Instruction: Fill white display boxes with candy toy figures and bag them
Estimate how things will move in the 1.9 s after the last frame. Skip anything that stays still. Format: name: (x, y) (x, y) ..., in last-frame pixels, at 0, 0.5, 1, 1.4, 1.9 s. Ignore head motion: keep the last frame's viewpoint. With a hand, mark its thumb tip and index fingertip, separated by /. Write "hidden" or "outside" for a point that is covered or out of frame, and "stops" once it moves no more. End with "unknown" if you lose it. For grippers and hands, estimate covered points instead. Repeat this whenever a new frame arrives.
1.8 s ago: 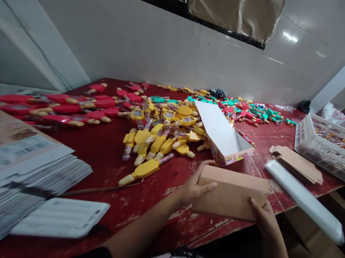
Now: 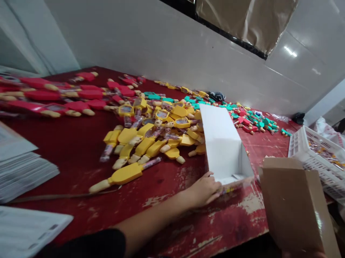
brown cardboard insert: (243, 207) (237, 193) (243, 205) (230, 198) (219, 205)
white display box with open lid: (224, 150) (272, 144) (272, 150) (261, 145) (257, 145)
left hand: (219, 191)/(218, 190) (201, 204)/(204, 190) (217, 191)/(221, 174) (215, 192)/(222, 179) (216, 239)/(226, 223)

